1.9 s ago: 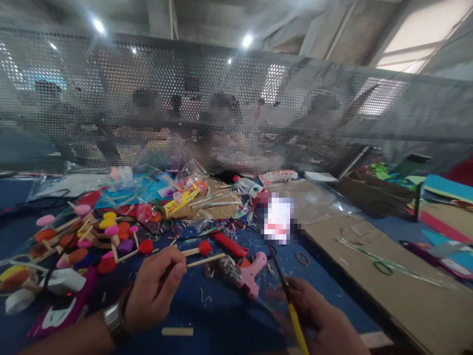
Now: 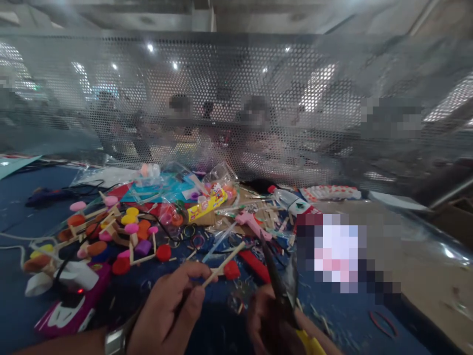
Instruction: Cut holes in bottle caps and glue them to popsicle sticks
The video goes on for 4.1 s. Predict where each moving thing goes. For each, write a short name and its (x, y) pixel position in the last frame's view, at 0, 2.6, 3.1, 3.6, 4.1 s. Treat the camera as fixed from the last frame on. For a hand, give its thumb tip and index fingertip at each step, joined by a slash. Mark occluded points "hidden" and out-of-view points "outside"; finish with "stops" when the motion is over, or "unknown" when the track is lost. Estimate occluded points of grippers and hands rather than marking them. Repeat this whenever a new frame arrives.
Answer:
yellow-handled scissors: (290, 314) hidden hidden (263, 317) (280, 307)
thin wooden stick: (223, 265) (245, 278) (244, 280) (243, 278) (248, 261)
left hand: (199, 286)/(208, 275) (217, 286)/(229, 294) (219, 294)/(232, 302) (217, 286)/(227, 291) (206, 265)/(212, 262)

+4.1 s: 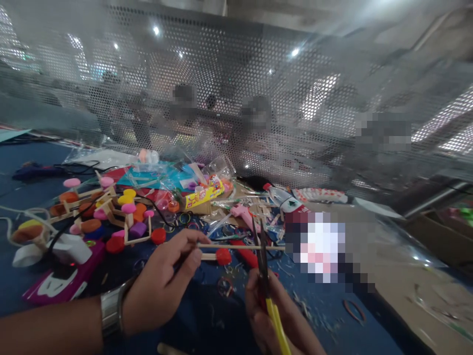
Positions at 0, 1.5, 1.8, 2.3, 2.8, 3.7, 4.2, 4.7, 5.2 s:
thin wooden stick: (241, 247) (240, 250) (236, 250) (236, 248) (235, 242) (237, 247) (236, 248) (237, 248) (230, 251)
left hand: (201, 247)/(206, 246) (197, 244)/(204, 253) (191, 244)/(196, 245) (193, 245)/(197, 249) (191, 240)/(198, 233) (193, 247)/(200, 251) (196, 248)/(202, 252) (197, 250)/(202, 253) (204, 257)/(208, 254)
right hand: (259, 307)/(243, 288) (261, 319)/(241, 295) (263, 323)/(238, 303) (261, 316)/(239, 294) (259, 310)/(239, 292) (256, 313)/(233, 290) (257, 314)/(233, 291) (257, 316)/(237, 296) (255, 323)/(226, 298)

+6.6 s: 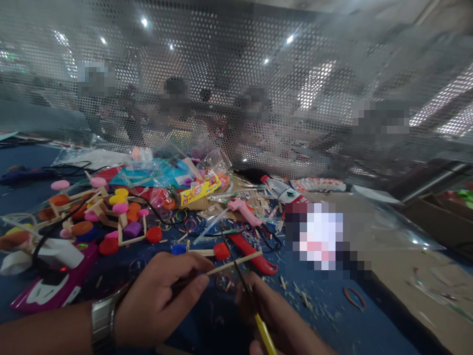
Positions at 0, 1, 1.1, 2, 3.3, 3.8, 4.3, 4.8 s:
yellow-handled scissors: (250, 299) (253, 304) (253, 305) (248, 305) (251, 315) (251, 315) (253, 315) (255, 315)
thin wooden stick: (232, 264) (236, 274) (235, 275) (235, 274) (238, 294) stops
left hand: (206, 275)/(216, 281) (212, 289)/(220, 301) (211, 291)/(219, 303) (208, 279)/(221, 295) (218, 295)/(206, 333) (214, 297)/(194, 325) (214, 298)/(191, 330) (217, 302)/(211, 326)
right hand: outside/(217, 283) (238, 349)/(221, 285) outside/(221, 286) (236, 332)/(217, 285) (252, 332)/(223, 278) (259, 333)/(223, 282) (262, 336)/(223, 280) (264, 334)/(225, 287)

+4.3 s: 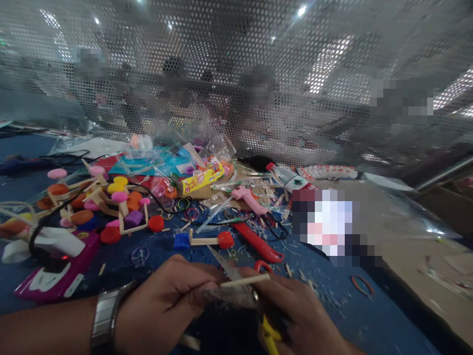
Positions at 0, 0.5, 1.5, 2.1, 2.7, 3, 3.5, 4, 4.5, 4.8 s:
left hand: (217, 286)/(193, 318) (220, 291)/(214, 315) (215, 283)/(216, 311) (217, 282)/(213, 315) (220, 291)/(199, 322) (224, 284)/(223, 303) (215, 282)/(210, 312) (216, 287)/(204, 316) (219, 287)/(205, 316) (220, 285)/(213, 313)
right hand: (266, 322)/(226, 268) (268, 320)/(228, 275) (260, 318)/(226, 270) (261, 324)/(225, 274) (265, 326)/(225, 280) (265, 319)/(229, 276) (262, 317)/(228, 274) (267, 327)/(228, 282) (264, 325)/(227, 285) (266, 320)/(230, 280)

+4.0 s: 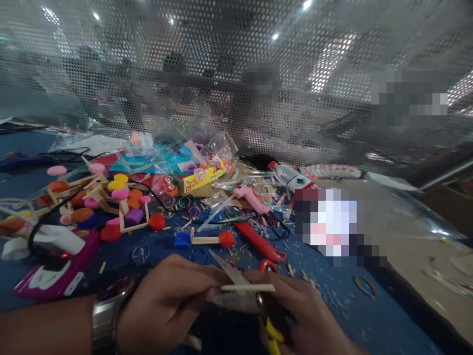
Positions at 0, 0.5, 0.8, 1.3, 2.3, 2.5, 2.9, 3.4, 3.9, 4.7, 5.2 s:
yellow-handled scissors: (262, 305) (262, 305) (261, 303) (262, 310) (263, 319) (262, 314) (264, 308) (265, 289) (252, 294) (255, 290) (253, 288)
thin wooden stick: (245, 288) (246, 288) (245, 285) (251, 299) (259, 325) (259, 317) (250, 288) (229, 253) (231, 248) stops
left hand: (218, 288)/(206, 317) (221, 287)/(206, 316) (222, 285)/(215, 314) (224, 289)/(223, 313) (219, 304)/(228, 318) (218, 301)/(227, 315) (223, 294)/(222, 312) (210, 261)/(223, 286) (215, 257)/(201, 307) (217, 257)/(197, 303) (222, 257)/(235, 289)
right hand: (268, 327)/(229, 282) (266, 325)/(228, 285) (268, 321)/(231, 279) (261, 316)/(234, 290) (258, 314)/(236, 282) (263, 326)/(238, 288) (252, 329)/(229, 286) outside/(237, 280) outside/(233, 292) (269, 328)/(228, 281) (263, 326)/(224, 280)

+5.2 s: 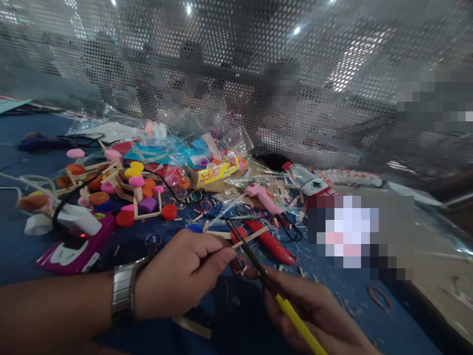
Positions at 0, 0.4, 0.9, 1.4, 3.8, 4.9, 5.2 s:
yellow-handled scissors: (269, 284) (268, 282) (276, 279) (278, 276) (290, 272) (264, 288) (265, 286)
thin wooden stick: (248, 239) (248, 237) (242, 240) (244, 242) (232, 241) (238, 261) (238, 262)
left hand: (238, 250)/(249, 283) (237, 248)/(241, 280) (236, 247)/(232, 273) (236, 250)/(222, 274) (232, 245)/(239, 264) (240, 263)/(239, 283) (238, 266)/(252, 277)
right hand: (281, 321)/(236, 273) (276, 319)/(242, 267) (291, 318)/(246, 262) (281, 307)/(252, 277) (318, 296)/(266, 281) (270, 325)/(241, 287) (284, 330)/(242, 278)

